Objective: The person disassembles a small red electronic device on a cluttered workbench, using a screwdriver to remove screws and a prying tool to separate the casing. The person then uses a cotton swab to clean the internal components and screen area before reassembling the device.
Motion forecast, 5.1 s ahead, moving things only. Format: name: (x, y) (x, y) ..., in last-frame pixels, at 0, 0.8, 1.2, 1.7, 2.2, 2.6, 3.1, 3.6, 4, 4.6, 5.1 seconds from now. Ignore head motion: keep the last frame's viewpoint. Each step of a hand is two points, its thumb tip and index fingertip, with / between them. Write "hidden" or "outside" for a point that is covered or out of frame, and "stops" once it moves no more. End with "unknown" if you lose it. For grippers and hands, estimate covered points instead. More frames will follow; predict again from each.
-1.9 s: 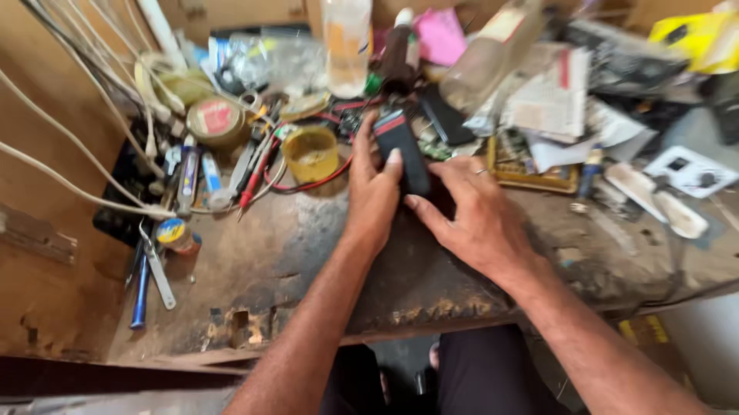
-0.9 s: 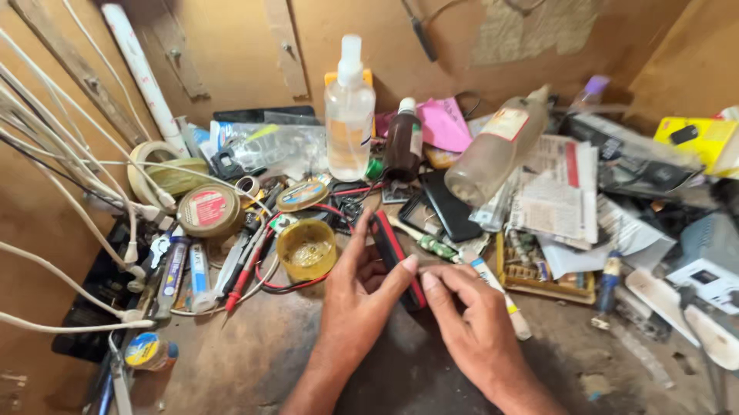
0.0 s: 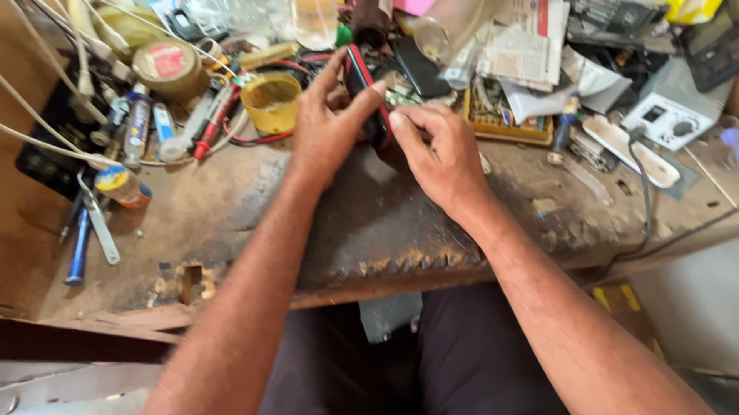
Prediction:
red mobile phone body: (372, 98) (376, 107) (377, 108) (375, 111) (376, 110) (372, 110) (372, 108) (376, 114) (377, 112) (376, 106) (382, 109)
black phone back cover: (363, 99) (367, 110) (369, 112) (368, 114) (369, 114) (365, 113) (365, 111) (369, 116) (368, 111) stops
left hand: (379, 89)/(350, 47) (385, 99)/(357, 58) (380, 94)/(358, 63) (374, 93)/(359, 66) (374, 93)/(357, 64) (365, 83)/(357, 62) (376, 102)/(355, 59) (364, 98)/(357, 66) (381, 130)/(356, 68) (384, 121)/(353, 61) (373, 120)/(354, 71)
right hand: (397, 118)/(397, 114) (402, 136)/(400, 123) (401, 139)/(400, 124) (401, 144)/(398, 131) (400, 141)/(400, 130) (390, 134)/(393, 127) (388, 138)/(393, 128) (377, 104)/(385, 99) (379, 96)/(385, 93) (384, 108)/(387, 103) (396, 130)/(394, 115)

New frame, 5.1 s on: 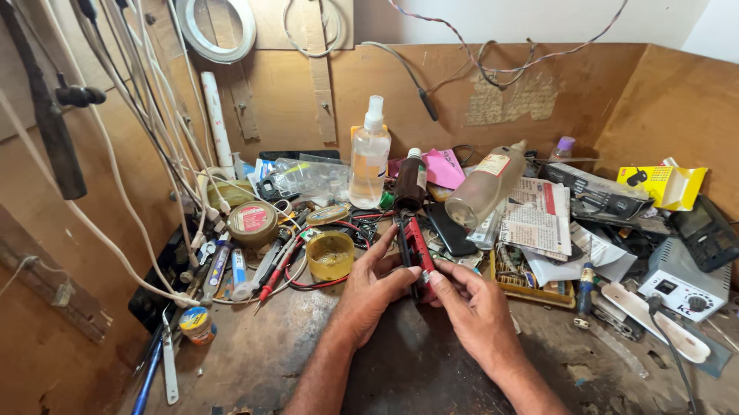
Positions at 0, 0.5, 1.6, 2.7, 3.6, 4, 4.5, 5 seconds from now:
black phone back cover: (408, 261) (406, 261) (417, 256) (423, 256) (431, 266) (435, 269) (439, 276) hidden
left hand: (415, 273)/(396, 227) (411, 275)/(399, 228) (403, 251)/(415, 231) (425, 270)/(406, 224) (426, 274)/(408, 226) (426, 271)/(411, 225) (428, 272)/(413, 228) (429, 271)/(414, 232)
right hand: (433, 280)/(429, 264) (435, 281)/(432, 265) (413, 292)/(431, 260) (430, 291)/(427, 255) (428, 255)/(428, 233) (426, 253)/(418, 221) (419, 244)/(416, 224) (415, 233)/(420, 227)

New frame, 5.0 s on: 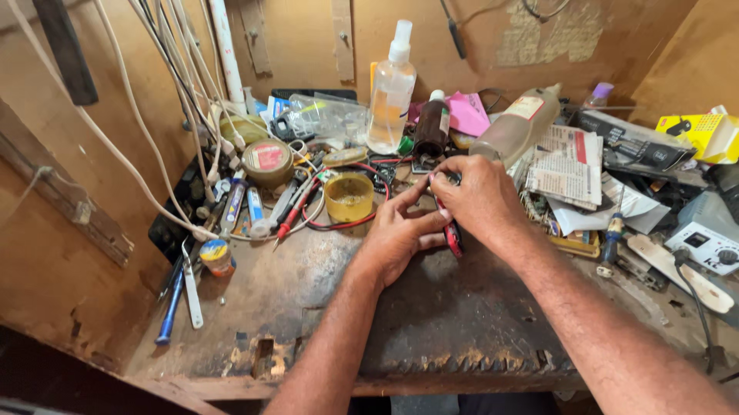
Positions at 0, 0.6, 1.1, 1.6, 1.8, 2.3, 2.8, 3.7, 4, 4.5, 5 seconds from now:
red mobile phone body: (445, 218) (445, 216) (431, 205) (432, 208) (427, 208) (424, 201) (424, 205) (420, 204) (422, 202) (427, 202) (434, 201)
black phone back cover: hidden hidden (441, 196) (451, 184) (471, 173) (494, 182) (490, 191) stops
left hand: (445, 216)/(431, 178) (447, 217)/(429, 175) (436, 209)/(416, 169) (431, 209)/(418, 170) (421, 209)/(422, 174) (411, 199)/(420, 177) (409, 195)/(417, 180) (405, 197)/(413, 182) (425, 209)/(409, 180) (434, 214)/(417, 178) (445, 216)/(426, 176)
right hand: (433, 177)/(438, 172) (435, 169)/(442, 173) (437, 224)/(445, 204) (451, 219)/(455, 196) (467, 212)/(475, 193) (485, 212)/(510, 181) (490, 214)/(503, 198) (553, 228)/(551, 206) (580, 230)/(594, 212) (510, 230)/(506, 227) (261, 295)/(251, 291)

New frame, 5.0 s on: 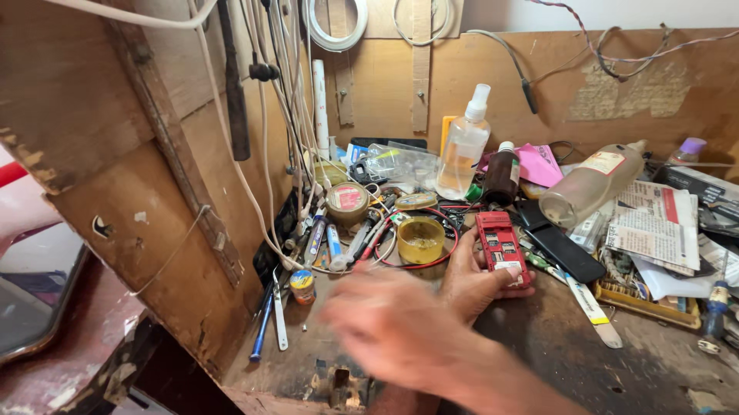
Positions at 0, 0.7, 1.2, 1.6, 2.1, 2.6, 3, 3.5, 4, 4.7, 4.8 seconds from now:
red mobile phone body: (503, 250) (503, 252) (499, 251) (495, 250) stops
blue precision screwdriver: (262, 323) (387, 268) (479, 228) (588, 260) (535, 262) (514, 267) (517, 258) (571, 251) (555, 255) stops
left hand: (516, 267)/(496, 225) (508, 272)/(497, 231) (510, 270)/(498, 232) (495, 265)/(489, 229) (499, 262)/(491, 230) (506, 258)/(494, 230) (502, 258)/(489, 230) (489, 261)/(479, 229) stops
right hand: (343, 329)/(334, 324) (259, 372)/(257, 360) (514, 230)/(513, 215) (596, 254)/(632, 227) (528, 264)/(560, 232) (510, 270)/(527, 228) (510, 270)/(533, 226) (556, 256)/(607, 211) (539, 263)/(580, 220) (543, 261)/(564, 223) (549, 259)/(569, 221)

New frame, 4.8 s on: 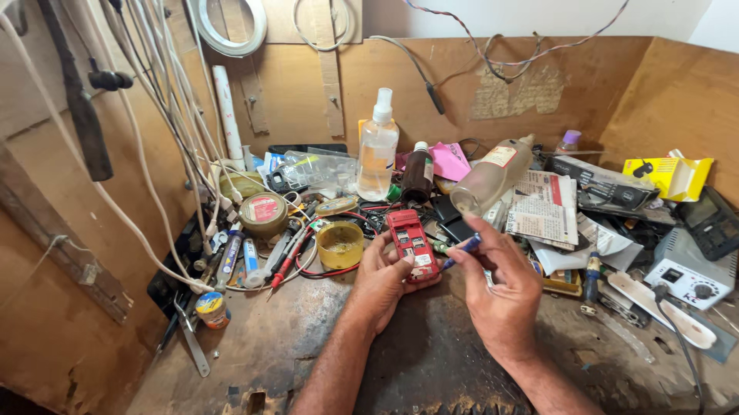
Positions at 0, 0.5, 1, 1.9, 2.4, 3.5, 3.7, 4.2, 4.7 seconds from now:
red mobile phone body: (412, 247) (412, 246) (419, 251) (424, 257) (426, 256) (426, 255) (428, 256) (426, 256) (428, 268)
blue precision screwdriver: (461, 252) (470, 251) (474, 250) (455, 236) (452, 234) (433, 239) (429, 243) (432, 240) (485, 232)
left hand: (413, 262)/(406, 230) (413, 264)/(404, 232) (423, 263)/(415, 231) (428, 268)/(421, 233) (430, 268)/(423, 232) (432, 268)/(428, 230) (433, 268)/(430, 231) (433, 267)/(410, 210) (427, 272)/(412, 223)
right hand: (456, 252)/(468, 216) (472, 252)/(490, 214) (468, 254)/(491, 214) (446, 244)/(469, 205) (448, 243)/(475, 197) (425, 246)/(446, 206) (420, 255)/(440, 206) (428, 249)/(442, 206) (475, 232)/(513, 193)

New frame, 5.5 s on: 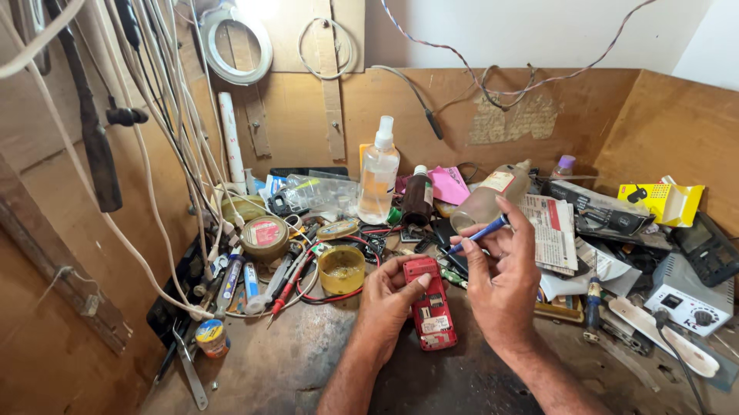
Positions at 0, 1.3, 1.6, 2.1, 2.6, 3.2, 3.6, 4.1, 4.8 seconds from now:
blue precision screwdriver: (473, 237) (454, 243) (456, 248) (455, 246) (454, 238) (451, 240) stops
right hand: (468, 239)/(499, 198) (438, 251)/(467, 207) (445, 256)/(467, 212) (439, 252)/(461, 207) (433, 250)/(467, 206) (430, 253)/(463, 207) (438, 250)/(464, 208) stops

